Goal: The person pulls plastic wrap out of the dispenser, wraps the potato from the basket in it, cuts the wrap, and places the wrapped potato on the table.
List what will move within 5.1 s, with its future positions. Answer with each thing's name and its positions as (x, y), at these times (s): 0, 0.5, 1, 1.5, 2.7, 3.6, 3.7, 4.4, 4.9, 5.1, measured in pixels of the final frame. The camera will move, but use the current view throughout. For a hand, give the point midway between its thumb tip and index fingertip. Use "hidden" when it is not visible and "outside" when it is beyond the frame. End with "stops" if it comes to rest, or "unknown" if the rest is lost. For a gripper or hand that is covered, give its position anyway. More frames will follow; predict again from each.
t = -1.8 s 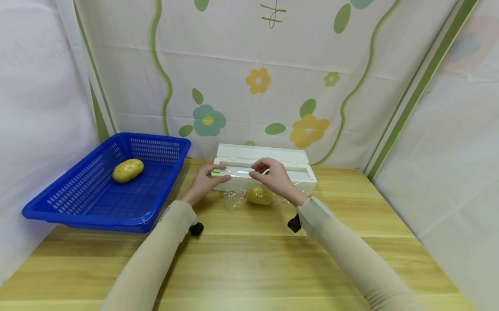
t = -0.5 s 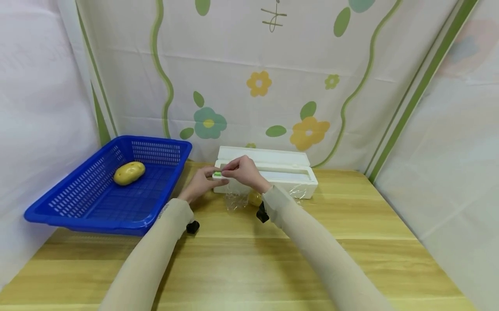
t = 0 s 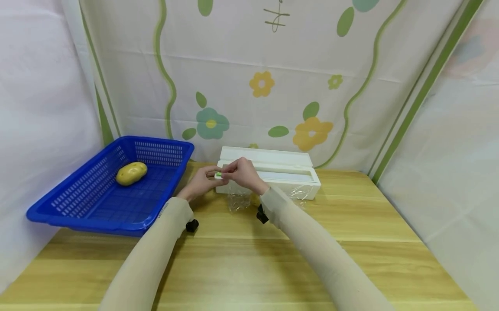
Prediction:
green slide cutter: (219, 175) (219, 175) (218, 175) (219, 174) (244, 177) (271, 179) (271, 179) (272, 180) (274, 181) (293, 181)
right hand: (220, 175) (219, 176) (220, 177) (220, 177) (246, 180) (274, 182) (274, 182) (275, 182) (278, 182) (296, 183)

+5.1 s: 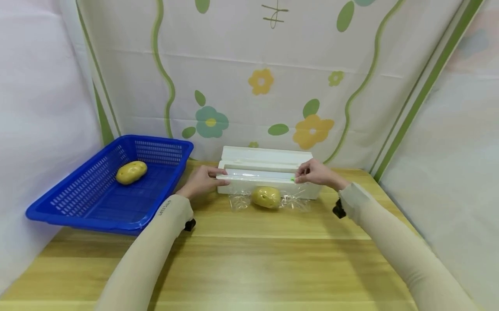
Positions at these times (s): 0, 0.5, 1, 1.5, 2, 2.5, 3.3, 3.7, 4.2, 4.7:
green slide cutter: (293, 180) (321, 180) stops
right hand: (296, 182) (325, 183) (326, 186) (316, 192) (317, 195) (315, 194) (311, 192) (312, 187) (315, 187) (315, 193)

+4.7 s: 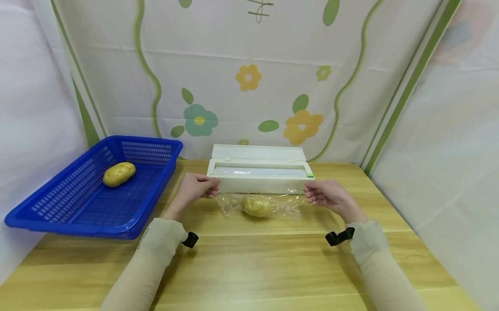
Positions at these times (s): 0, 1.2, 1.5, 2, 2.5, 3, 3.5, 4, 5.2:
yellow potato: (258, 206) (258, 206) (258, 206) (258, 206) (258, 206) (258, 216) stops
clear plastic wrap sheet: (260, 200) (260, 213) (259, 213) (260, 212) (260, 212) (264, 214) (266, 217) (270, 226) (262, 230)
left hand: (219, 184) (216, 217) (217, 214) (221, 214) (220, 211) (241, 213) (249, 216) (252, 211) (255, 215)
right hand: (305, 189) (305, 226) (302, 226) (302, 224) (301, 227) (288, 206) (265, 206) (265, 214) (264, 215)

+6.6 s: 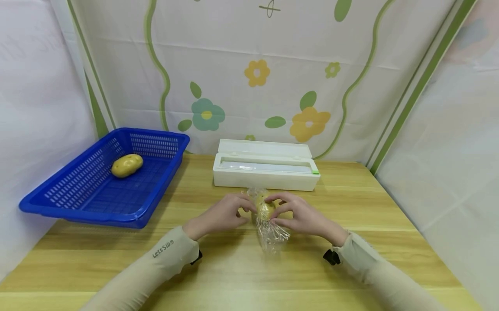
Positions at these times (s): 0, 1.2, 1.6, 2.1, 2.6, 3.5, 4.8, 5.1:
yellow potato: (264, 213) (271, 205) (270, 206) (269, 208) (267, 205) (270, 210) (271, 211) (275, 210)
clear plastic wrap sheet: (267, 224) (271, 201) (271, 199) (270, 202) (266, 201) (269, 206) (276, 216) (278, 216)
left hand: (253, 219) (272, 204) (267, 199) (268, 200) (266, 193) (269, 206) (265, 206) (268, 210)
right hand: (272, 224) (280, 206) (281, 206) (275, 204) (269, 202) (274, 204) (269, 197) (277, 194)

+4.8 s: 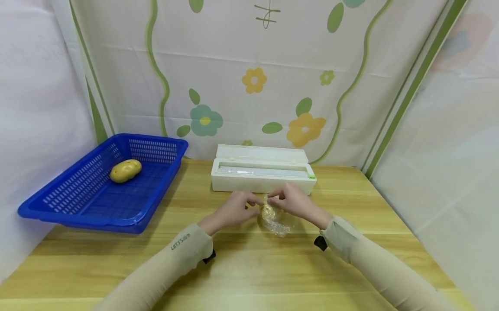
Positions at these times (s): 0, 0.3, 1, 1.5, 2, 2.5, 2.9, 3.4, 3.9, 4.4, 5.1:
left hand: (262, 209) (266, 213) (272, 221) (271, 225) (270, 228) (271, 227) (267, 216) (270, 222) (270, 220) (273, 217) (271, 216)
right hand: (267, 201) (274, 198) (282, 212) (279, 209) (279, 204) (283, 207) (277, 219) (278, 216) (275, 212) (281, 210) (272, 213)

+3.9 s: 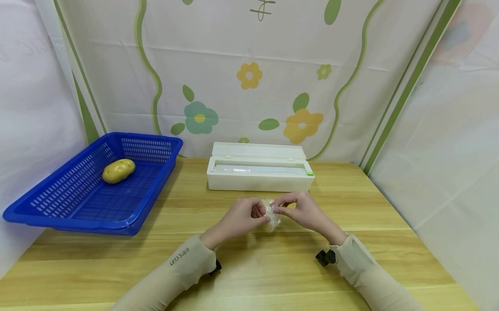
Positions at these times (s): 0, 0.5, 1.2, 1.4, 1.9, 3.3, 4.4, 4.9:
yellow potato: (268, 215) (268, 219) (266, 214) (265, 215) (263, 217) (261, 207) (257, 219) (258, 218)
clear plastic wrap sheet: (270, 213) (270, 216) (267, 213) (266, 215) (264, 216) (261, 205) (257, 218) (258, 217)
left hand: (267, 220) (270, 216) (268, 216) (267, 218) (264, 216) (260, 209) (257, 209) (258, 223)
right hand: (273, 212) (278, 209) (270, 212) (268, 214) (267, 212) (260, 209) (257, 219) (258, 221)

